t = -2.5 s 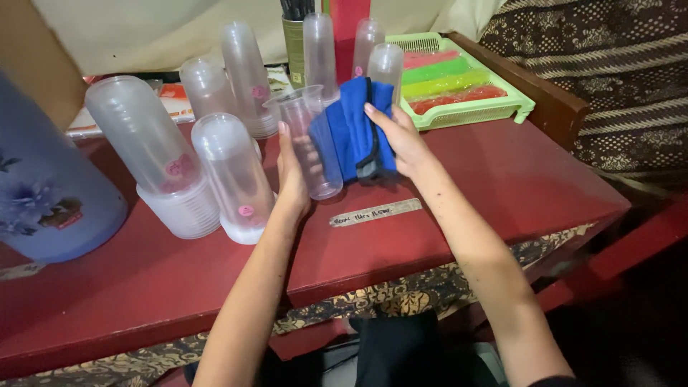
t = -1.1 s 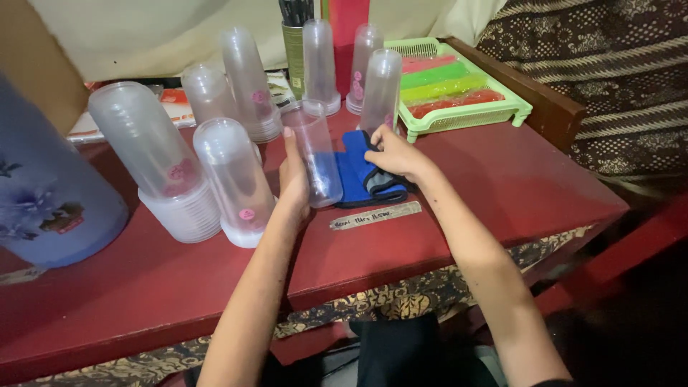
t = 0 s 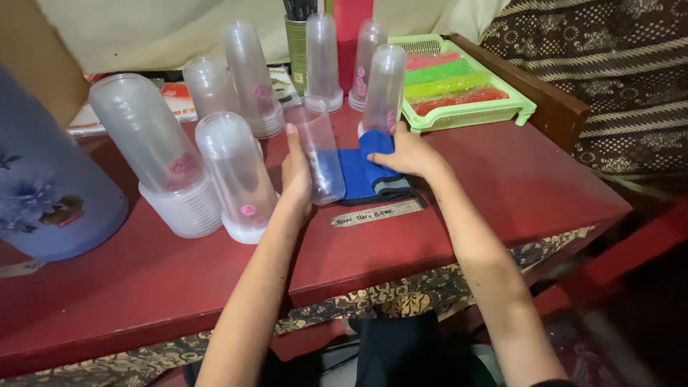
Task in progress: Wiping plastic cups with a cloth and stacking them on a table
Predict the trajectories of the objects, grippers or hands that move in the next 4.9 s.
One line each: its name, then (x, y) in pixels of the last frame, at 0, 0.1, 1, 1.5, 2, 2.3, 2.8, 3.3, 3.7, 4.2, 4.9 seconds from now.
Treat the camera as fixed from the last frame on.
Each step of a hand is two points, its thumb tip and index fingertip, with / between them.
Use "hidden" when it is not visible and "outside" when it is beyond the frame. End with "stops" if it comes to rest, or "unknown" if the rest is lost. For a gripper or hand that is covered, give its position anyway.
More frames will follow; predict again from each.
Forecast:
single clear plastic cup: (317, 153) (317, 152) (318, 152) (302, 146) (307, 144) (319, 146) (321, 151) (322, 149) (329, 157) (335, 166) (339, 158)
blue cloth with black trim: (365, 172) (365, 171) (358, 171) (344, 177) (347, 160) (350, 167) (360, 147) (366, 110) (358, 116) (350, 122) (363, 121)
left hand: (293, 119)/(314, 151) (293, 119)/(313, 152) (293, 123)/(317, 153) (272, 117)/(295, 143) (278, 117)/(294, 137) (290, 113)/(309, 135) (298, 120)/(316, 141) (298, 122)/(319, 143) (303, 132)/(321, 145) (310, 152)/(336, 160) (322, 144)/(326, 158)
right hand: (370, 157)/(391, 136) (370, 161)/(390, 141) (356, 142)/(348, 133) (339, 174)/(333, 171) (371, 185)/(347, 145) (355, 195)/(346, 158) (371, 160)/(363, 127) (373, 130)/(380, 88) (363, 139)/(368, 95) (354, 147)/(351, 89) (376, 139)/(361, 103)

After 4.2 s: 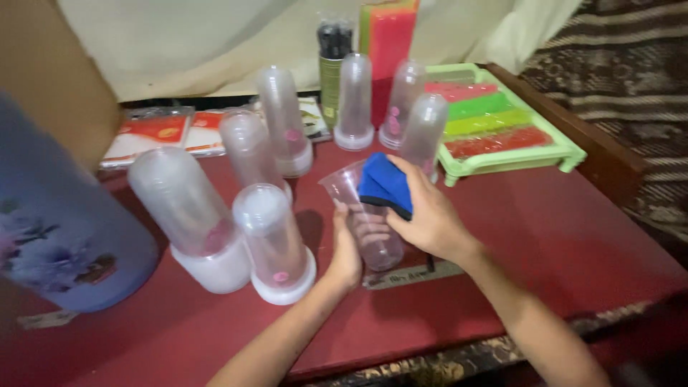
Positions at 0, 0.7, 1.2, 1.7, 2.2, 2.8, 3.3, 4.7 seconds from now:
single clear plastic cup: (364, 217) (371, 218) (370, 218) (376, 222) (372, 235) (368, 227) stops
blue cloth with black trim: (386, 186) (398, 181) (407, 190) (397, 198) (392, 216) (384, 210) (407, 236) (388, 221)
left hand: (339, 204)/(365, 208) (354, 204)/(357, 215) (386, 214)/(370, 202) (377, 204)/(370, 182) (352, 210)/(376, 199) (356, 186)/(363, 184) (364, 207)/(369, 205) (344, 204)/(363, 207)
right hand: (389, 212)/(388, 153) (411, 200)/(397, 163) (431, 197)/(401, 171) (425, 200)/(390, 179) (426, 229)/(384, 201) (410, 212)/(374, 194) (414, 238)/(388, 224) (409, 216)/(377, 200)

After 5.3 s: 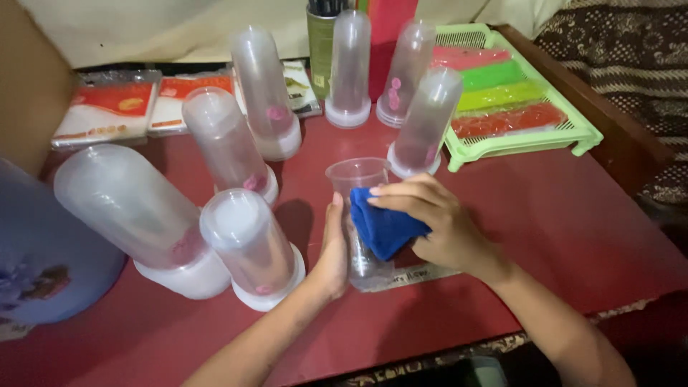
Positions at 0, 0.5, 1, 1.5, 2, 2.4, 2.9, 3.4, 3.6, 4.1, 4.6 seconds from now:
single clear plastic cup: (365, 223) (363, 220) (365, 219) (367, 218) (366, 219) (366, 218) (362, 210) (377, 231) stops
blue cloth with black trim: (383, 223) (380, 224) (385, 221) (384, 221) (386, 221) (386, 220) (373, 292) (392, 244) (390, 257) (391, 249) (390, 239)
left hand: (345, 189)/(360, 191) (338, 191)/(358, 199) (339, 196)/(360, 200) (338, 196)/(363, 199) (338, 194)/(360, 199) (338, 195)/(360, 199) (332, 195)/(372, 202) (355, 203)/(374, 204) (359, 197)/(354, 190) (361, 193)/(358, 190) (354, 195)/(365, 188)
right hand: (418, 225)/(371, 202) (408, 222)/(370, 206) (412, 232)/(379, 207) (414, 230)/(377, 206) (415, 230)/(378, 207) (413, 230)/(378, 206) (395, 321)/(360, 274) (400, 254)/(386, 221) (409, 284)/(385, 231) (393, 261)/(385, 228) (404, 237)/(384, 217)

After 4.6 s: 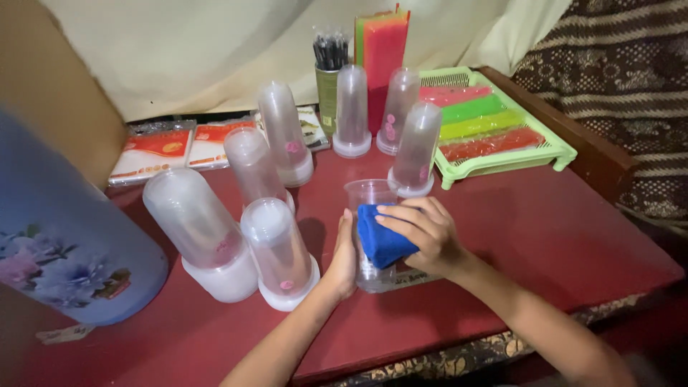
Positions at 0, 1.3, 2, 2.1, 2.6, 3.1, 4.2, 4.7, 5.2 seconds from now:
single clear plastic cup: (374, 235) (373, 233) (373, 230) (373, 231) (376, 236) (375, 235) (372, 233) (371, 231) (351, 224)
blue cloth with black trim: (384, 235) (384, 230) (385, 229) (385, 230) (385, 230) (386, 230) (384, 233) (399, 210) (381, 257)
left hand: (354, 204)/(365, 202) (359, 202)/(358, 203) (354, 207)/(369, 208) (354, 205)/(370, 207) (357, 203)/(355, 207) (353, 202)/(359, 206) (356, 207)/(378, 208) (349, 211)/(366, 213) (325, 215)/(349, 211)
right hand: (397, 234)/(378, 216) (405, 238)/(382, 214) (409, 236)/(381, 212) (407, 237)/(381, 213) (407, 241)/(382, 213) (409, 228)/(382, 211) (405, 238)/(382, 214) (419, 223)/(401, 192) (390, 289)/(371, 238)

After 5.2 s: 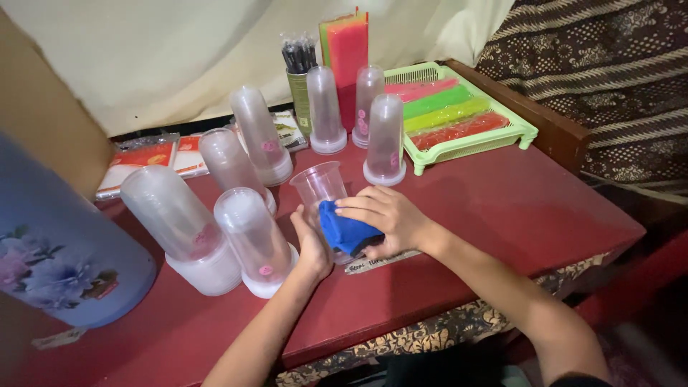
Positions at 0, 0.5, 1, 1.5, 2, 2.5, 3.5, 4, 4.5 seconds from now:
single clear plastic cup: (328, 211) (341, 216) (335, 217) (336, 213) (336, 213) (341, 214) stops
blue cloth with black trim: (346, 228) (361, 191) (348, 230) (349, 245) (347, 245) (344, 241) (344, 235) stops
left hand: (302, 204)/(325, 199) (315, 194)/(342, 200) (323, 190)/(324, 193) (306, 194)/(330, 204) (306, 199)/(330, 191) (310, 196)/(334, 190) (310, 191)/(333, 189) (317, 192)/(341, 189) (319, 199)/(337, 195)
right hand: (356, 255)/(336, 212) (359, 209)/(357, 174) (360, 257)/(342, 214) (367, 275)/(338, 232) (365, 269)/(337, 230) (362, 268)/(339, 223) (359, 259)/(337, 217) (364, 250)/(340, 220) (359, 258)/(341, 215)

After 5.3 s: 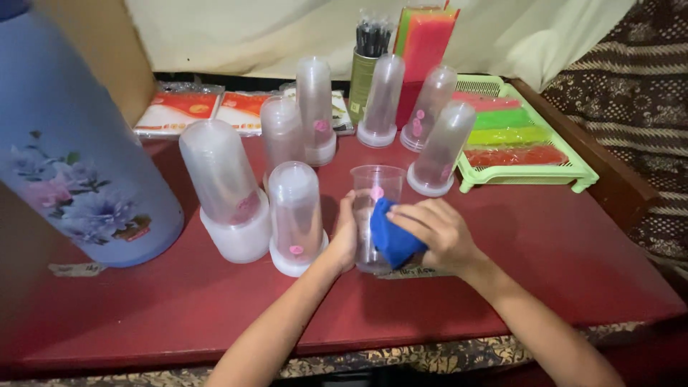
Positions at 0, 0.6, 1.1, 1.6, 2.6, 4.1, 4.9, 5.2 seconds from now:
single clear plastic cup: (376, 217) (377, 214) (382, 224) (397, 230) (394, 197) (390, 191) (372, 189) (367, 183)
blue cloth with black trim: (394, 232) (396, 235) (430, 198) (454, 188) (423, 212) (439, 198) (411, 235) (398, 223)
left hand: (351, 188)/(372, 192) (372, 191)/(372, 187) (366, 186)/(387, 197) (392, 204)/(389, 188) (398, 217)/(375, 168) (404, 212)/(368, 165) (348, 177)/(380, 187) (378, 182)/(409, 189)
right hand: (397, 245)/(390, 215) (407, 254)/(391, 215) (443, 198)/(444, 175) (457, 186)/(496, 161) (412, 247)/(409, 217) (453, 181)/(453, 163) (424, 265)/(404, 231) (401, 237)/(386, 223)

